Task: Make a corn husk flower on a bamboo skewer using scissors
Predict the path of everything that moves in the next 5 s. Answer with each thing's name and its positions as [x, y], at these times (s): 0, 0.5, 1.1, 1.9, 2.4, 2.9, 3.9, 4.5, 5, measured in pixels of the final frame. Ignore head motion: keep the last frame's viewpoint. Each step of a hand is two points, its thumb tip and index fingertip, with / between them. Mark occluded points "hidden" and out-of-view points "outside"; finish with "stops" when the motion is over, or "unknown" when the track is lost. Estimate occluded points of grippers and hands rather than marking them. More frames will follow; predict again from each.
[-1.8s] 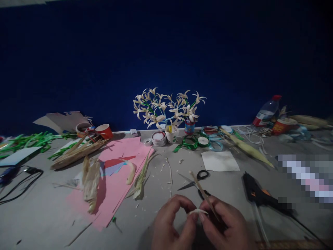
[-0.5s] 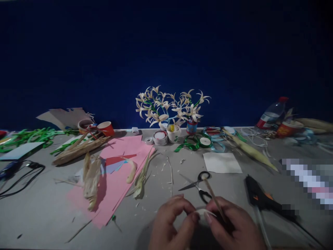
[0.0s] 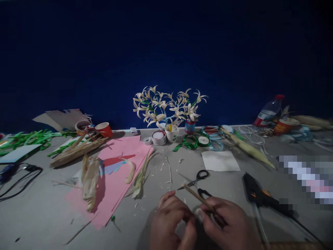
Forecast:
bamboo skewer: [200, 199] [194, 195] [196, 176] [212, 160] [204, 162] [211, 161] [202, 173] [195, 177] [204, 171]
small pale corn husk strip: [198, 212] [193, 213] [192, 191] [190, 178] [190, 177] [190, 178] [193, 185] [190, 180] [195, 179]
left hand: [186, 217]/[193, 226] [185, 213]/[192, 223] [181, 194]/[187, 200] [180, 183]/[183, 190] [180, 182]/[183, 190] [180, 183]/[184, 192] [187, 182]/[184, 190] [180, 181]/[187, 182] [189, 181]/[195, 181]
right hand: [204, 210]/[201, 216] [198, 209]/[195, 214] [199, 189]/[195, 194] [207, 173]/[206, 177] [205, 171]/[204, 178] [206, 169]/[205, 175] [198, 187]/[193, 186] [196, 181]/[195, 191] [199, 178]/[198, 187]

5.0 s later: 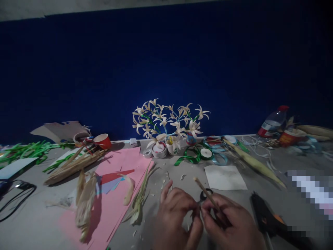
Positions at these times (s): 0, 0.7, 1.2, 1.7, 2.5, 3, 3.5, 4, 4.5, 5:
bamboo skewer: [209, 197] [211, 194] [218, 191] [222, 188] [230, 188] [212, 188] [200, 191] [201, 191] [205, 189] [207, 190]
small pale corn husk strip: [200, 208] [198, 205] [200, 204] [203, 203] [215, 203] [205, 202] [203, 207] [200, 206] [204, 206] [200, 202]
left hand: [193, 210]/[200, 213] [191, 208]/[196, 213] [193, 207]/[197, 211] [197, 205]/[199, 209] [180, 198]/[186, 202] [192, 207]/[200, 215] [192, 207]/[199, 217] [191, 210]/[198, 218] [190, 210]/[195, 218] [187, 207]/[192, 217]
right hand: [204, 207]/[204, 217] [204, 207]/[203, 215] [206, 205]/[205, 212] [209, 202]/[209, 210] [215, 203]/[214, 209] [207, 205]/[202, 200] [210, 201]/[204, 206] [206, 205]/[200, 209] [204, 206]/[201, 210] [201, 210]/[200, 208]

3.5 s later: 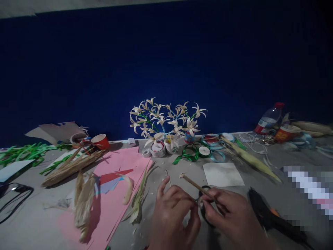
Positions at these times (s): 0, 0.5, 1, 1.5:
bamboo skewer: [198, 188] [199, 188] [203, 186] [205, 187]
left hand: [190, 204]/[197, 213] [189, 206]/[196, 214] [188, 207]/[193, 214] [185, 204]/[190, 213]
right hand: [208, 198]/[202, 203] [204, 201]/[198, 206] [201, 202]/[199, 206] [199, 206]/[198, 205]

